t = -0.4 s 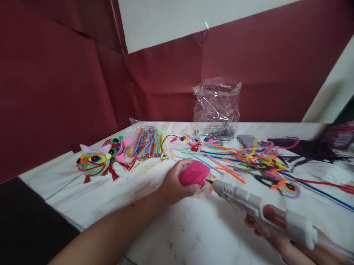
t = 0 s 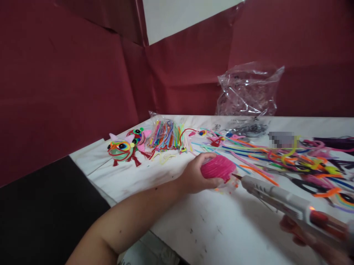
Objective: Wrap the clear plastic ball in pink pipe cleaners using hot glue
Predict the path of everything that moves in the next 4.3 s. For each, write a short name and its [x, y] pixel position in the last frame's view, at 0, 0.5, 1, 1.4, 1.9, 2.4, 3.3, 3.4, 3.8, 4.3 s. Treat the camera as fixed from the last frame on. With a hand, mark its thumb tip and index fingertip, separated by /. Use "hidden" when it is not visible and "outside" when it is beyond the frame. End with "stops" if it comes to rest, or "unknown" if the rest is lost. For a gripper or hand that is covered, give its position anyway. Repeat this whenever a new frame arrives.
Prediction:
left hand: [225, 183]/[216, 158] [223, 180]/[216, 157] [226, 178]/[216, 157] [227, 176]/[216, 155] [228, 176]/[216, 154] [228, 178]/[217, 156] stops

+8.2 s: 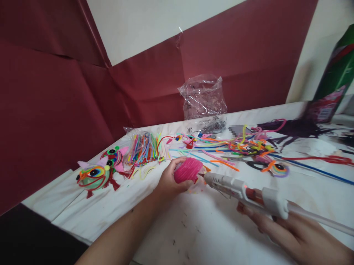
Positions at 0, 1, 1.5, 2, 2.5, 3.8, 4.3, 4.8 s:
white hot glue gun: [242, 191] [241, 193] [241, 193] [243, 185] hidden [243, 182] [244, 185] [244, 182]
right hand: [248, 211]/[240, 211] [247, 207]/[238, 211] [247, 210]/[238, 210] [248, 204]/[240, 210] unknown

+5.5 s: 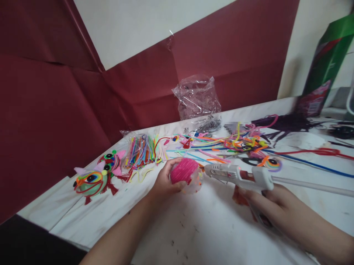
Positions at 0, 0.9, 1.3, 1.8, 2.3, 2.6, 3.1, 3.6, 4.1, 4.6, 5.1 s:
white hot glue gun: [237, 176] [235, 189] [235, 189] [236, 188] [243, 174] [254, 168] [258, 183] [249, 184] stops
left hand: [187, 184]/[182, 162] [189, 184]/[183, 162] [189, 184]/[183, 162] [190, 184]/[183, 162] [188, 182]/[182, 162] [187, 178]/[181, 161] [186, 175]/[180, 161] [185, 179]/[181, 161] [188, 183]/[184, 163] [194, 181]/[185, 164] [196, 185]/[186, 166]
right hand: [239, 190]/[240, 209] [239, 206]/[236, 214] [238, 206]/[233, 215] [239, 206]/[234, 215] [247, 190]/[239, 193] [264, 184]/[264, 185] [281, 196]/[270, 191] [239, 187]/[226, 167] [199, 187]/[191, 165] [200, 188]/[190, 165] [197, 181]/[191, 168]

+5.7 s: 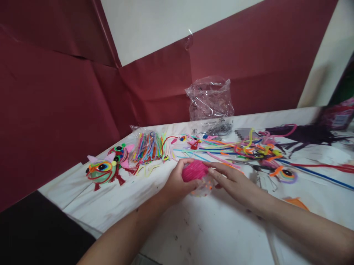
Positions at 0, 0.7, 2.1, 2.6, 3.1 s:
clear plastic ball with pink pipe cleaners: [197, 177] [197, 179] [196, 182] [188, 178] [186, 178]
white hot glue gun: [265, 185] [265, 185] [265, 185] [265, 185] [265, 201]
left hand: [206, 183]/[195, 164] [192, 167]/[195, 164] [203, 186]/[197, 166] [191, 181]/[189, 163] [189, 183]/[187, 163]
right hand: [208, 168]/[200, 165] [207, 189]/[199, 165] [206, 171]/[204, 167] [252, 166]/[247, 162] [284, 210]/[272, 197]

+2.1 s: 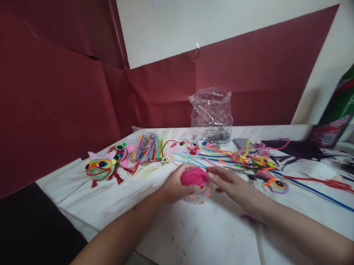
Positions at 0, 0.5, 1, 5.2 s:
clear plastic ball with pink pipe cleaners: [195, 184] [188, 180] [186, 180] [192, 174]
white hot glue gun: [258, 195] [258, 195] [259, 205] hidden
left hand: [202, 189]/[196, 169] [191, 183]/[189, 166] [189, 185]/[187, 166] [197, 193]/[191, 162]
right hand: [206, 174]/[203, 171] [248, 173]/[243, 169] [275, 217]/[265, 204] unknown

